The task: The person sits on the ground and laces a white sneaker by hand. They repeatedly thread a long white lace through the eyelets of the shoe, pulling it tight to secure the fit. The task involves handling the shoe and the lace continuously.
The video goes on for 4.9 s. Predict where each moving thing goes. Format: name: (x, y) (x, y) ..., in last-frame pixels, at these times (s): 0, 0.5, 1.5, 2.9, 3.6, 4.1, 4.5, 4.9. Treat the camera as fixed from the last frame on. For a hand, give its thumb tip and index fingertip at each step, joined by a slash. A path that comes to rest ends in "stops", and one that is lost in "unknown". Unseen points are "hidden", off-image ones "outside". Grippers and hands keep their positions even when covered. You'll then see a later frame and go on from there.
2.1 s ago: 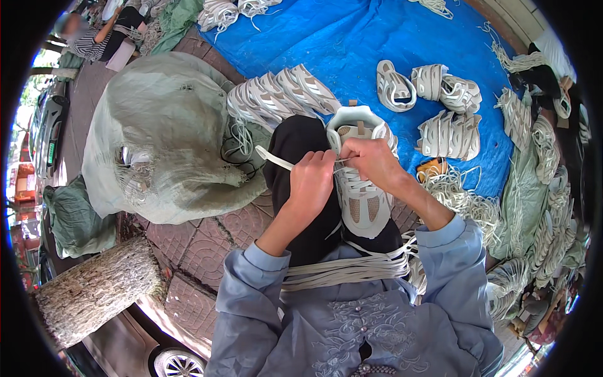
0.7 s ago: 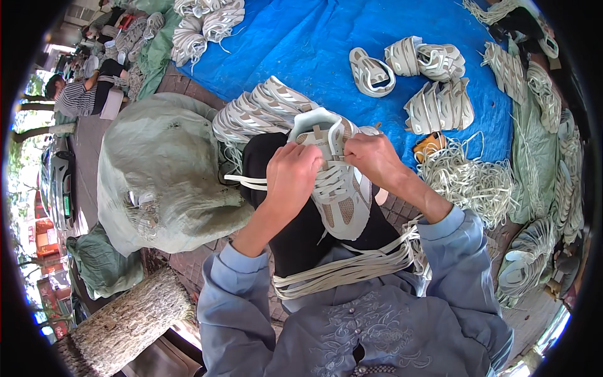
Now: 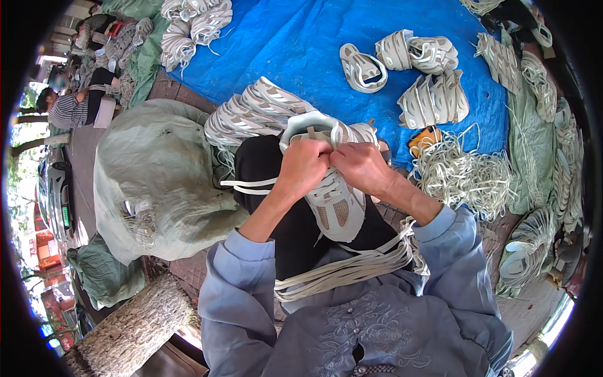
long white shoelace: (327, 179) (325, 174) (313, 158) (316, 159) (311, 161) stops
left hand: (326, 156)/(332, 158) (319, 158)/(319, 159) (128, 161)/(129, 156) (291, 166)/(290, 158) (207, 123)/(215, 119) (95, 154)/(99, 149) (118, 184)/(120, 179) (124, 195)/(126, 191)
right hand: (340, 163)/(340, 161) (343, 162)/(342, 156) (375, 32)/(375, 37) outside/(441, 1) (514, 1)/outside unknown

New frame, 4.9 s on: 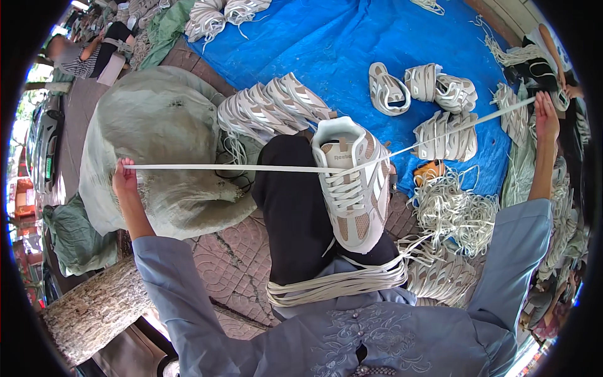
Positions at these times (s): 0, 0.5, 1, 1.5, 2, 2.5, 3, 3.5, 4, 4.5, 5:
white and beige sneaker upper: (351, 186) (351, 186) (363, 195) (360, 194) (358, 191) (353, 191) (349, 192) (352, 193) (353, 193) (352, 191) (359, 188)
long white shoelace: (343, 173) (350, 176) (350, 185) (351, 194) (358, 185) (348, 187) (349, 186) (356, 187) (355, 186) (357, 181) (362, 179)
left hand: (116, 161)/(120, 157) (311, 155)/(312, 151) (330, 176)/(331, 174) (335, 183)/(338, 176) (328, 179)/(333, 175) (327, 178)/(320, 180) (324, 182)/(319, 181) (354, 166)/(353, 166) (361, 169)/(363, 171) (322, 173)/(324, 179) (228, 133)/(236, 121)
right hand: (545, 98)/(542, 91) (368, 155)/(367, 152) (366, 177)/(367, 177) (355, 185)/(357, 185) (424, 164)/(423, 159) (370, 186)/(371, 184) (371, 180)/(371, 178) (373, 177)/(374, 174) (376, 175)/(379, 173) (373, 179)/(373, 165) (431, 140)/(422, 140)

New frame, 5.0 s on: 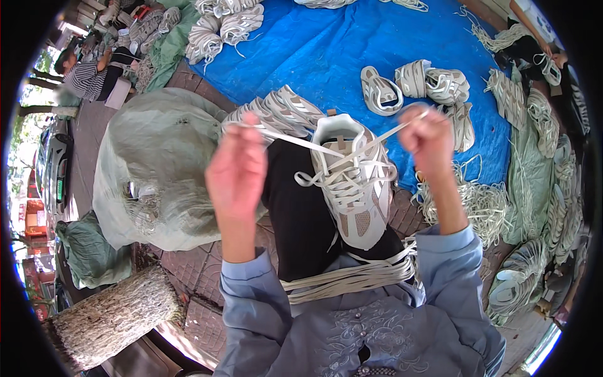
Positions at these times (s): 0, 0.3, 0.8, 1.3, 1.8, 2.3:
long white shoelace: (344, 165) (343, 163) (343, 163) (328, 175) (333, 177) (349, 176)
left hand: (224, 135)/(230, 125) (150, 148)/(153, 142) (164, 150)/(164, 146) (289, 149)/(289, 144) (322, 174)/(320, 172) (323, 173)/(321, 167)
right hand: (408, 123)/(401, 125) (463, 91)/(453, 91) (509, 90)/(501, 87) (343, 188)/(344, 181) (346, 193)/(348, 186) (375, 163)/(372, 160)

